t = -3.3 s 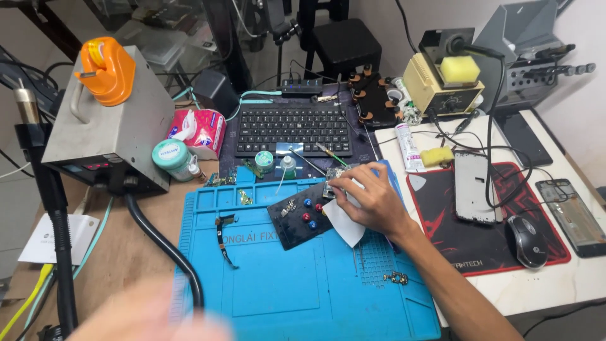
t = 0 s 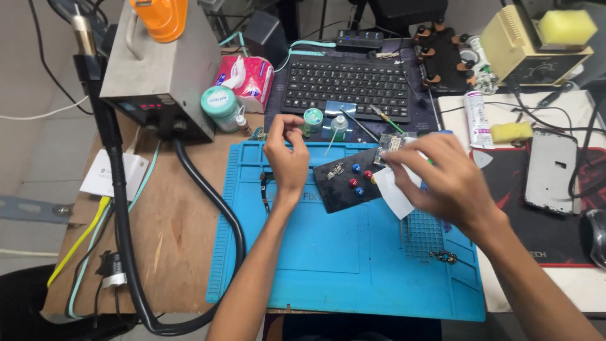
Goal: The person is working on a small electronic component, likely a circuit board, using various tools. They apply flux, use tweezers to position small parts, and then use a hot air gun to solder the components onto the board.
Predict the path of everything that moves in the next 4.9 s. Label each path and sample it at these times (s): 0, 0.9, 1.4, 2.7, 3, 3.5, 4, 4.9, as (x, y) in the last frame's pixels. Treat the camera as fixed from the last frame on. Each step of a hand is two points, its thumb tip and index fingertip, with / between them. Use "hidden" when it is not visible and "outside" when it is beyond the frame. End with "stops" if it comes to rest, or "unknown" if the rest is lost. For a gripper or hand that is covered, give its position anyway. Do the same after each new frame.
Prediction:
small green-liquid dropper bottle: (338, 128) (338, 128) (338, 128) (329, 138) (332, 142) (336, 144) (337, 144) (338, 139)
left hand: (289, 133)/(301, 127) (284, 132)/(294, 133) (282, 133)/(289, 126) (334, 147)/(337, 119) (337, 151)/(343, 125) (334, 156)/(347, 131) (333, 156)/(347, 131) (342, 147)/(343, 118)
right hand: (398, 168)/(392, 165) (359, 138)/(351, 130) (336, 145)/(338, 114) (367, 125)/(365, 116) (372, 121)/(370, 106) (367, 129)/(360, 123) (366, 131)/(358, 127) (352, 127)/(349, 121)

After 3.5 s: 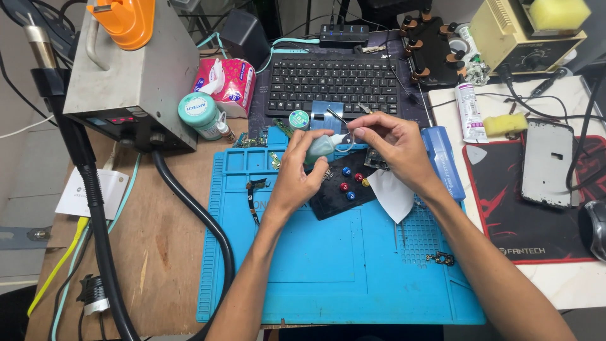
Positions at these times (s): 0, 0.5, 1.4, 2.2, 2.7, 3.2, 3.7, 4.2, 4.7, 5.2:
small green-liquid dropper bottle: (324, 146) (324, 146) (325, 141) (332, 127) stops
black magnetic board holder plate: (340, 188) (340, 188) (340, 188) (340, 188) (340, 188) (361, 173) (366, 181) (382, 179) (414, 182) (414, 182)
dark-handled metal tweezers: (338, 117) (338, 117) (338, 117) (349, 126) (417, 79) (401, 124) (447, 88) (443, 145) (467, 139) (487, 134)
phone motherboard with metal shields: (376, 159) (376, 159) (376, 159) (376, 159) (376, 159) (388, 156) (411, 106) (397, 114) stops
white cleaning cloth: (392, 193) (392, 193) (392, 193) (392, 193) (392, 193) (392, 193) (392, 132) (390, 135) (395, 131) (435, 103)
blue plastic case: (443, 163) (443, 163) (443, 163) (443, 163) (443, 163) (443, 163) (443, 163) (450, 163) (473, 143) (480, 156)
left hand: (322, 160)/(333, 133) (320, 160)/(333, 133) (329, 150)/(328, 119) (318, 147)/(327, 140) (357, 168)/(359, 152) (372, 180)/(374, 161) (366, 177)/(367, 154) (374, 179)/(370, 165) (403, 163)/(405, 141) (432, 127)/(435, 111)
right hand: (353, 130)/(347, 124) (353, 133)/(344, 128) (338, 129)/(334, 122) (358, 134)/(356, 122) (409, 89)/(401, 84) (385, 139)/(387, 135) (430, 101)/(435, 89) (431, 155)/(456, 131) (458, 151)/(479, 127) (478, 141)/(493, 120)

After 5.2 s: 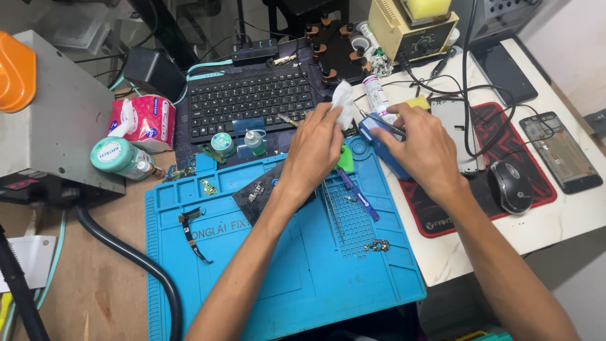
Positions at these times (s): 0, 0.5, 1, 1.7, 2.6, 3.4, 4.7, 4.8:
black magnetic board holder plate: (264, 195) (264, 195) (225, 220) (245, 216) (243, 208) (238, 212) (230, 225) (223, 229)
dark-handled metal tweezers: (386, 124) (335, 176) (308, 179) (306, 170) (313, 163) (318, 206) (319, 137) (306, 142)
white cleaning cloth: (343, 102) (335, 114) stops
blue plastic case: (385, 145) (359, 161) stops
black precision screwdriver: hidden (308, 170) (308, 170) (308, 170) (308, 170) (310, 164) (300, 175) (292, 181)
left hand: (338, 127)/(340, 111) (290, 158)/(299, 144) (281, 223)/(245, 172) (286, 221)/(272, 170) (283, 219)/(266, 179) stops
right hand: (379, 132)/(389, 110) (332, 180)/(321, 171) (306, 189)/(305, 174) (309, 176)/(303, 168) (317, 166)/(293, 154) (316, 181)/(316, 185) (288, 153)/(289, 147) (281, 159)/(283, 155)

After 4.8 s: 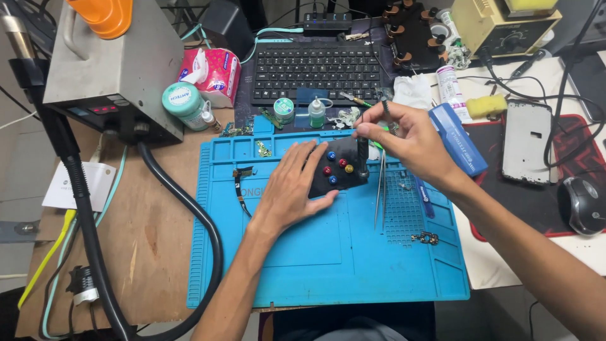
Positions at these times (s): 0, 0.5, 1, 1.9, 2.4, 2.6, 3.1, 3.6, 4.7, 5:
black magnetic board holder plate: (332, 168) (336, 170) (332, 168) (297, 150) (328, 165) (329, 161) (335, 155) (334, 159) (333, 158) (322, 170)
dark-handled metal tweezers: (386, 114) (416, 88) (415, 132) (346, 152) (362, 118) (374, 115) (373, 119) (361, 135) (358, 138) (356, 140)
black precision screwdriver: (363, 152) (401, 129) (410, 139) (421, 152) stops
left hand: (336, 192)/(329, 144) (338, 195)/(327, 142) (331, 192)/(324, 152) (305, 174)/(277, 151) (331, 189)/(313, 166) (334, 184)/(317, 161) (336, 172)/(315, 144) (315, 154)/(312, 151) (315, 158)/(313, 145) (316, 156)/(316, 151)
right hand: (356, 127)/(358, 124) (387, 100)/(393, 103) (422, 141)/(424, 132) (365, 147)/(352, 140) (379, 119)/(368, 108) (383, 119)/(380, 106) (384, 129)/(375, 119) (368, 137)/(358, 127) (364, 141)/(357, 131) (363, 142)/(355, 133)

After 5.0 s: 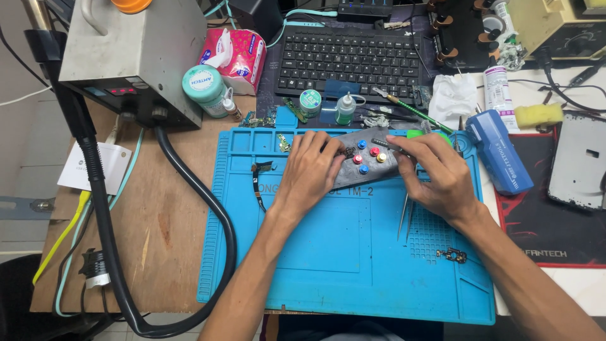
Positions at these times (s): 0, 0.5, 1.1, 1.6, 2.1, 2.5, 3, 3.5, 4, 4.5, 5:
dark-handled metal tweezers: (390, 146) (366, 157) (306, 123) (304, 111) (305, 116) (297, 128) (340, 111) (387, 147) (389, 162) (393, 168) (398, 153)
small dark circuit board: (347, 152) (350, 151) (299, 136) (300, 126) (303, 129) (293, 139) stops
small green circuit board: (284, 143) (284, 143) (284, 143) (286, 146) (269, 118) (264, 114) (299, 121) (344, 145) (355, 153) stops
left hand: (341, 157)/(342, 151) (341, 148)/(346, 147) (262, 136)/(269, 133) (274, 144)/(283, 139) (268, 125)/(269, 124) (262, 124)/(255, 110) (294, 135)/(293, 108) (338, 156)/(341, 128) (348, 153)/(357, 134) (357, 163)/(360, 137) (349, 160)/(353, 165)
right hand: (398, 148)/(390, 138) (369, 160)/(360, 144) (313, 137)/(312, 134) (315, 122)/(314, 120) (315, 126)/(315, 123) (305, 139)/(301, 138) (322, 117)/(311, 108) (358, 149)/(354, 134) (367, 152)/(365, 142) (370, 155)/(367, 145) (372, 145)/(363, 144)

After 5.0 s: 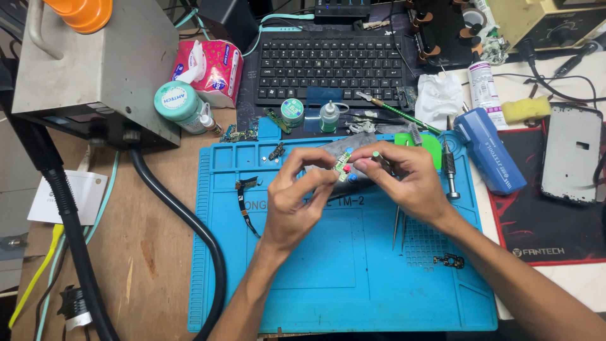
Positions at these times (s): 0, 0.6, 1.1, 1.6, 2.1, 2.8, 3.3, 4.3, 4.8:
dark-handled metal tweezers: (385, 165) (390, 160) (389, 153) (380, 154) (363, 166) (397, 153) (392, 156) (372, 167) (372, 165)
small green circuit board: (342, 166) (351, 167) (332, 165) (332, 163) (337, 167) (366, 157) (362, 161) (346, 172) (347, 171)
left hand: (334, 176)/(339, 182) (346, 179)/(347, 180) (330, 163)/(329, 140) (328, 162)/(326, 144) (334, 164)/(336, 146) (345, 176)/(350, 163) (347, 172)/(348, 165) (338, 165)/(342, 158) (342, 188)/(347, 153)
right hand: (357, 158)/(347, 158) (362, 151)/(353, 151) (354, 152)/(349, 147) (358, 151)/(349, 144) (352, 167)/(344, 156) (378, 154)/(374, 148) (374, 155)/(370, 156) (360, 172)/(355, 167) (360, 171)/(354, 166)

